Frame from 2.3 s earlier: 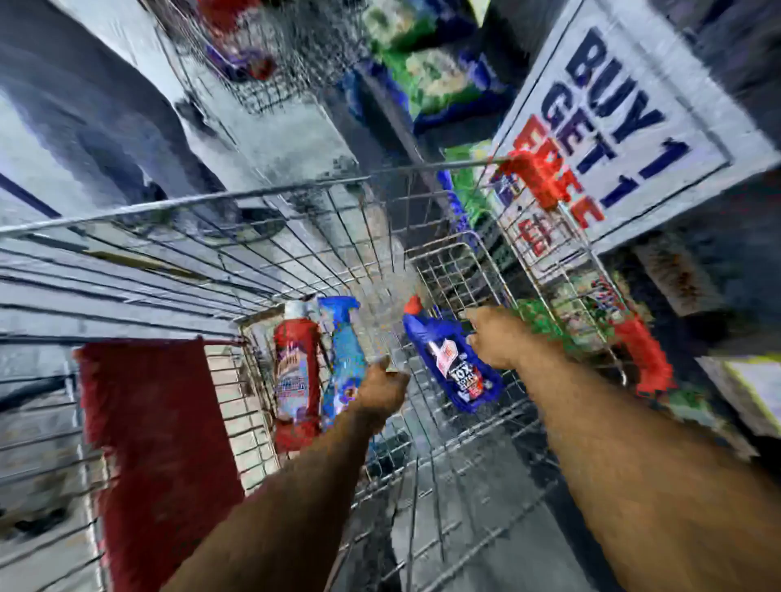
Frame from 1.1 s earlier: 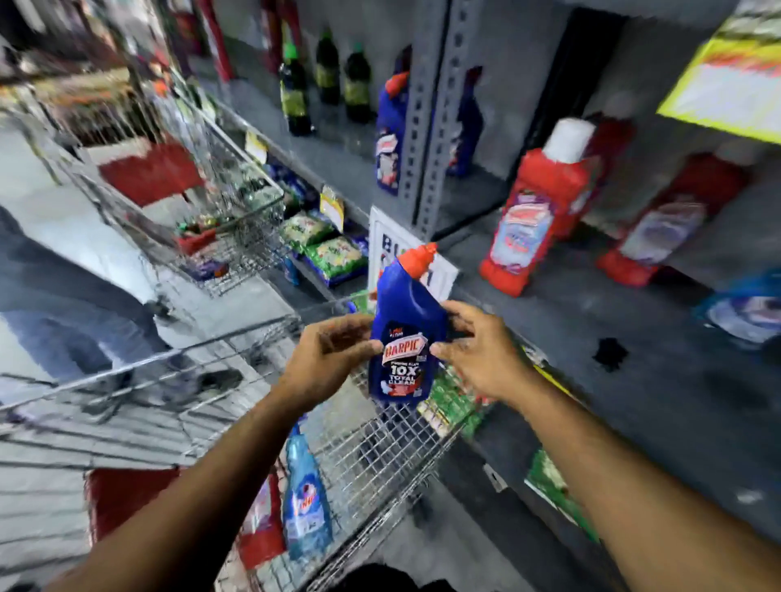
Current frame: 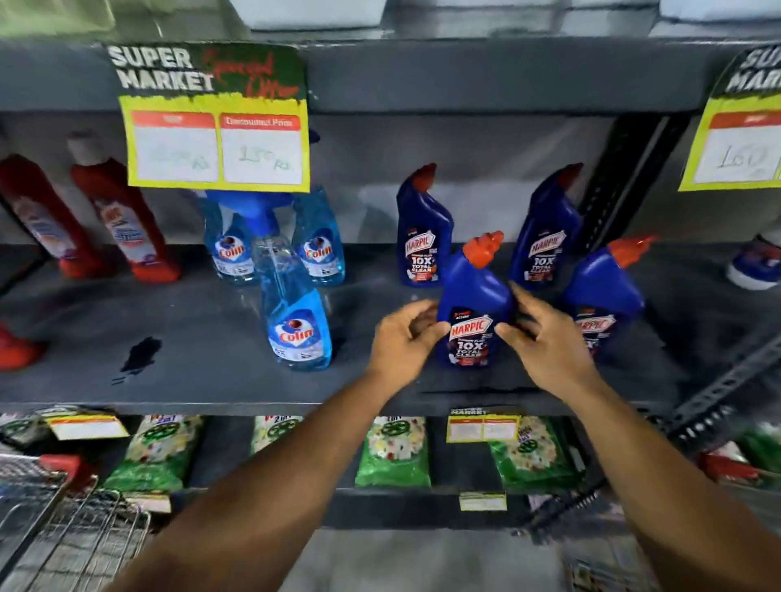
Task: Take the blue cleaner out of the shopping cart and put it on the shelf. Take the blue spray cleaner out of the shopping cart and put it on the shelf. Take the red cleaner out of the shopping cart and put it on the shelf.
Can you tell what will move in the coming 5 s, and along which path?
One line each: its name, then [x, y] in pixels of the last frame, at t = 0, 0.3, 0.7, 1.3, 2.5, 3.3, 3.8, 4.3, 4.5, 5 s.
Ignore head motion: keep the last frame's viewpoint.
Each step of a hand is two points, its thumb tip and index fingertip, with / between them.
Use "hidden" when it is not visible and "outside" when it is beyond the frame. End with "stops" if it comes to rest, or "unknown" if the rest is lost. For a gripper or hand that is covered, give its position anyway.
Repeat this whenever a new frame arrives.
blue Colin spray bottle: outside outside outside outside outside [204, 305] [215, 310] stops
left hand: [443, 333]/[438, 308] [326, 396]/[321, 369] outside outside outside [213, 377]/[206, 350] [5, 494]/[1, 478] outside outside outside
right hand: [494, 331]/[506, 283] [418, 371]/[419, 344] outside outside outside [147, 270]/[182, 238] outside outside outside outside

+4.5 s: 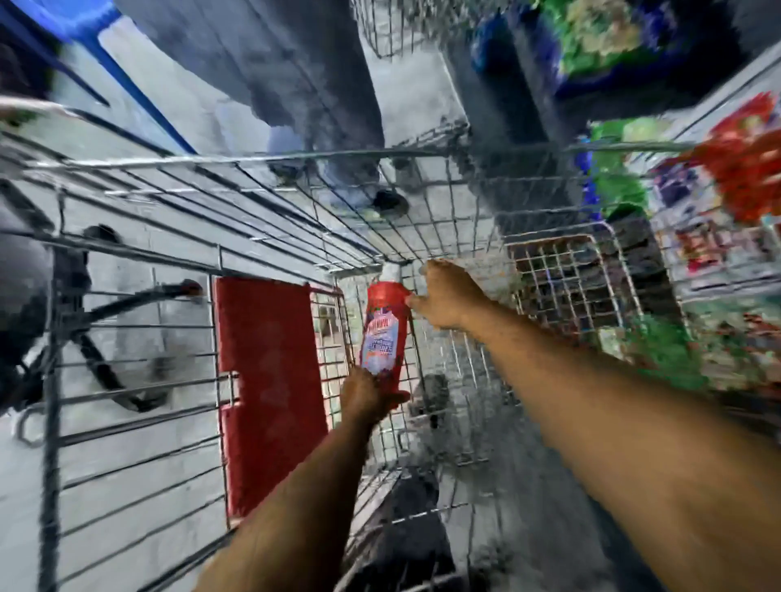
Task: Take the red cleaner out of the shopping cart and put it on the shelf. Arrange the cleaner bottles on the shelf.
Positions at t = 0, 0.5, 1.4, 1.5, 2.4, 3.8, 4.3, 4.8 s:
red Harpic cleaner bottle with white cap: [383, 336] [391, 337] outside hidden hidden hidden hidden hidden
left hand: [407, 396]/[380, 381] [416, 393]/[383, 383] outside outside outside outside outside unknown
right hand: [405, 300]/[424, 276] [373, 301]/[402, 293] unknown

